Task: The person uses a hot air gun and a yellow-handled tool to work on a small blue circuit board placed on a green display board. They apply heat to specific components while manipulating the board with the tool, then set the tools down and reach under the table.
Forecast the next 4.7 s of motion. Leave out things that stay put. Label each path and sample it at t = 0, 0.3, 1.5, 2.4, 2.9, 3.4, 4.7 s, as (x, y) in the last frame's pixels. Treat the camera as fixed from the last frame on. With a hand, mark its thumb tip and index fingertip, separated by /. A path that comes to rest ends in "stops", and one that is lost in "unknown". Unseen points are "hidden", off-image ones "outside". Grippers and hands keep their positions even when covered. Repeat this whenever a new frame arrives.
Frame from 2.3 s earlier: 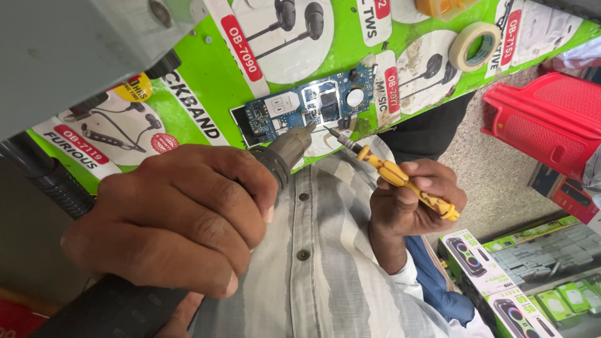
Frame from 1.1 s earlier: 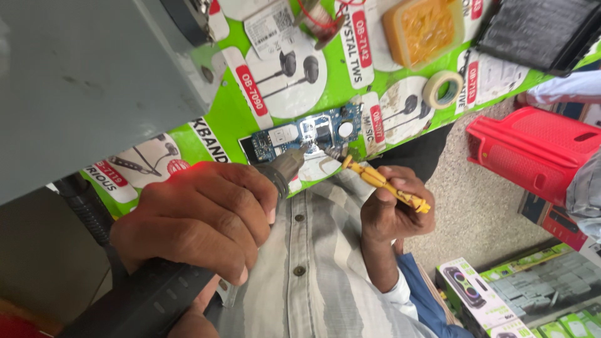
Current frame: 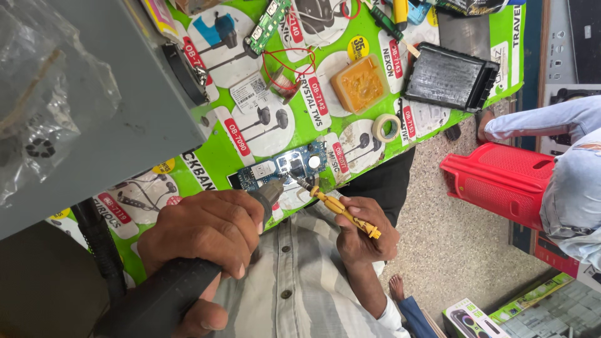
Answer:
black hot air gun: (195, 263) (195, 260) (197, 254) (195, 249) (187, 248) (180, 247) (173, 247)
yellow-handled screwdriver: (335, 206) (335, 203) (337, 201) (337, 198) (337, 197) (322, 211) (332, 203)
left hand: (207, 325)/(232, 266) (210, 334)/(232, 266) (218, 307)/(234, 259) (220, 298)/(231, 253) (211, 278)/(222, 252) (204, 281)/(219, 245) (181, 281)/(212, 243)
right hand: (338, 215)/(356, 204) (338, 213)/(356, 203) (344, 209)/(358, 201) (346, 203)/(357, 200) (345, 203)/(358, 196) (326, 217)/(342, 220) (343, 211)/(354, 207)

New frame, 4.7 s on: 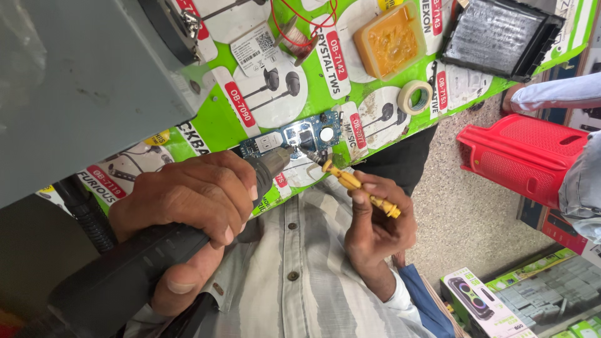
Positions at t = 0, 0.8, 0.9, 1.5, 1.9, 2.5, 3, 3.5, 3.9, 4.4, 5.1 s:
black hot air gun: (171, 237) (159, 295) (145, 297) (140, 290) (122, 279) (97, 276) (92, 282) (94, 283) stops
yellow-handled screwdriver: (348, 180) (352, 186) (351, 184) (343, 202) (340, 192) (364, 175) (362, 180) (342, 186) (341, 185) (340, 184) (331, 191)
left hand: (180, 286)/(218, 228) (175, 306)/(215, 262) (171, 306)/(210, 261) (165, 298)/(205, 259) (143, 287)/(191, 249) (108, 290)/(173, 245) (108, 305)/(177, 247) (111, 298)/(177, 248) (111, 299)/(178, 246) (114, 303)/(180, 249) (113, 306)/(180, 247)
right hand: (361, 190)/(373, 186) (360, 189)/(372, 189) (361, 190)/(373, 189) (352, 202)/(360, 209) (343, 196)/(362, 196) (373, 180)/(388, 177) (371, 188)/(389, 183) (347, 192)/(364, 189) (347, 192)/(363, 188) (346, 189)/(362, 187) (334, 196)/(349, 197)

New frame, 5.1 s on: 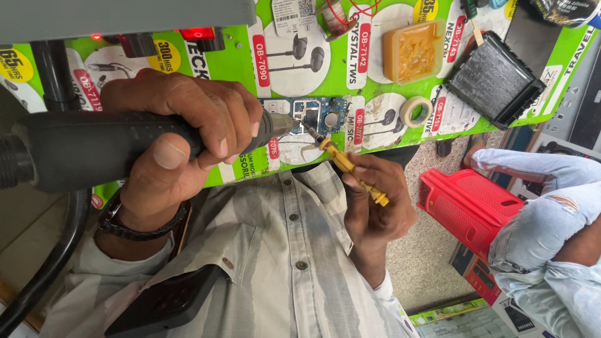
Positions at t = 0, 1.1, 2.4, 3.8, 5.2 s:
black hot air gun: (137, 145) (139, 149) (145, 151) (153, 147) (158, 144)
yellow-handled screwdriver: (344, 162) (359, 134) (361, 125) (362, 134) (360, 144)
left hand: (171, 156)/(216, 149) (169, 159)/(216, 151) (176, 160)/(218, 154) (182, 165)/(224, 154) (178, 160)/(220, 150)
right hand: (345, 168)/(361, 170) (376, 134)/(383, 129) (380, 117)/(382, 119) (382, 133)/(381, 131) (375, 144)/(383, 143)

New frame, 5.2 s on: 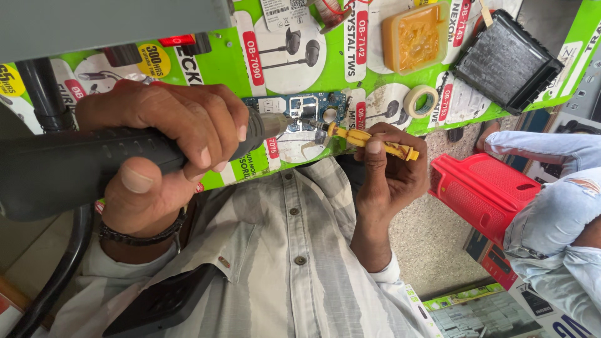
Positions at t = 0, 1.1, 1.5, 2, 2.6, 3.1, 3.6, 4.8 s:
black hot air gun: (122, 161) (122, 162) (126, 164) (125, 161) (115, 166) (116, 166) (110, 165) (107, 166)
yellow-handled screwdriver: (358, 138) (371, 135) (395, 132) (377, 145) (361, 142) (356, 142) (354, 141) (361, 140)
left hand: (136, 182)/(199, 159) (139, 183)/(202, 159) (145, 184)/(201, 160) (151, 179)/(203, 159) (139, 182)/(197, 165) (144, 180)/(196, 164) (136, 181)/(192, 162) (132, 177)/(191, 163)
right hand: (374, 138)/(383, 137) (392, 136)/(392, 133) (427, 129)/(415, 132) (408, 140)/(399, 147) (368, 150)/(386, 148) (363, 149)/(384, 148) (361, 146)/(381, 144) (379, 138)/(386, 140)

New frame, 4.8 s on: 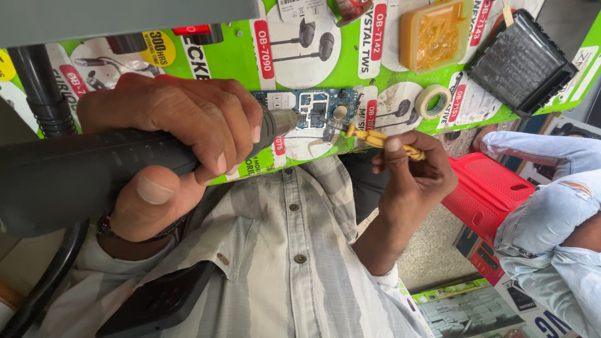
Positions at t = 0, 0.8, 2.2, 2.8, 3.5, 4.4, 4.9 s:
yellow-handled screwdriver: (374, 138) (368, 134) (366, 148) (363, 151) (362, 152) (361, 154) (362, 149)
right hand: (393, 137)/(399, 139) (389, 124)/(389, 134) (393, 142)/(392, 154) (388, 146)/(388, 159) (389, 147)/(388, 159) (386, 151)/(390, 163) (390, 147)/(388, 158)

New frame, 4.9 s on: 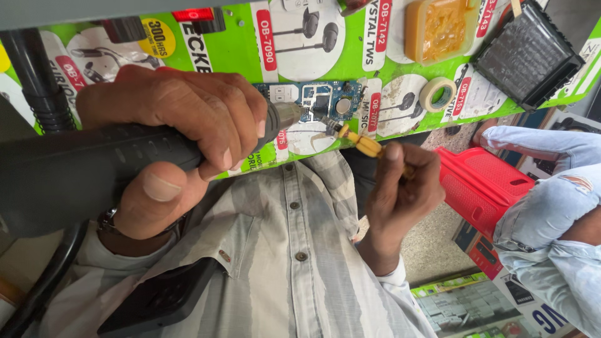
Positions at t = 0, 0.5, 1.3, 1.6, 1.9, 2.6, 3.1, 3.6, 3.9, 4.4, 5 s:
black hot air gun: (128, 165) (131, 165) (134, 163) (134, 160) (134, 159) stops
yellow-handled screwdriver: (367, 146) (361, 156) (354, 160) (347, 167) (345, 167) (374, 133) (378, 130) (373, 133) (375, 129) (378, 137) (378, 141)
left hand: (165, 184)/(216, 158) (166, 187)/(219, 158) (168, 182)/(217, 157) (170, 175)/(216, 157) (171, 173)/(216, 156) (175, 178)/(221, 157) (169, 177)/(215, 156) (166, 179)/(216, 155) (163, 179)/(218, 155) (159, 179)/(214, 157) (168, 178)/(221, 155)
right hand: (396, 144)/(393, 155) (386, 160)/(387, 169) (351, 166)/(373, 169) (345, 176)/(362, 176) (343, 171)/(357, 174) (394, 132)/(399, 131) (401, 128)/(399, 125) (396, 129)/(397, 126) (399, 128)/(399, 125) (398, 137)/(400, 133) (392, 149)/(400, 144)

